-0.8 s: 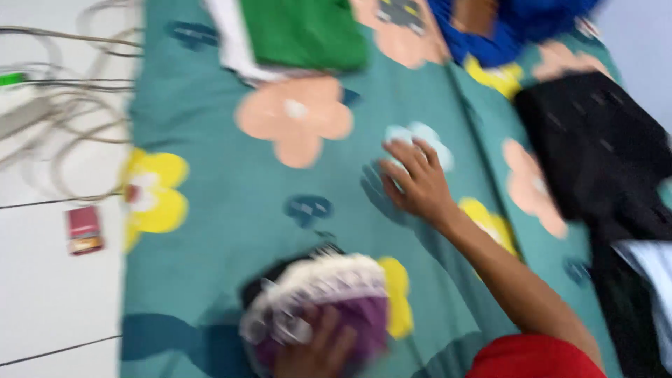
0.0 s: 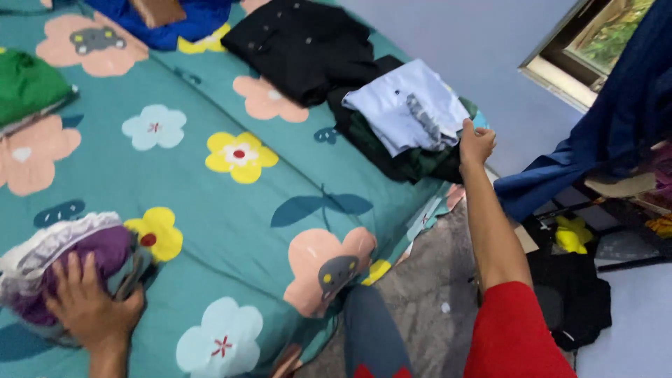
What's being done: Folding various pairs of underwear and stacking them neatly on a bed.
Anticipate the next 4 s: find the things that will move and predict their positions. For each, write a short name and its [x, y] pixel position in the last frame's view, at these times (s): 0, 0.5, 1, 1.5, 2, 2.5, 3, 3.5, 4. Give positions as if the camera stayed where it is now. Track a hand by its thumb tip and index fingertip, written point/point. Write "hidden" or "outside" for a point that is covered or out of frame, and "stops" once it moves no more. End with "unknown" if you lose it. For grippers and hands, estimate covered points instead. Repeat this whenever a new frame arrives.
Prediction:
stack of folded clothes with light blue top: [407, 118] [403, 131] [398, 136] [400, 220] [309, 210] [133, 123] [126, 122] stops
left hand: [129, 282]/[90, 258] [270, 227]/[249, 202] [384, 150]/[354, 161] [372, 246]/[339, 212] [216, 198]/[221, 188] [78, 111]/[39, 74] [114, 197]/[93, 169] outside outside
right hand: [468, 119]/[475, 130] [427, 115]/[447, 94] [419, 123]/[435, 122] [439, 197]/[428, 181] [366, 214]/[340, 211] [179, 179]/[185, 164] [192, 199]/[195, 187] [195, 205]/[197, 193] [159, 214]/[174, 218]

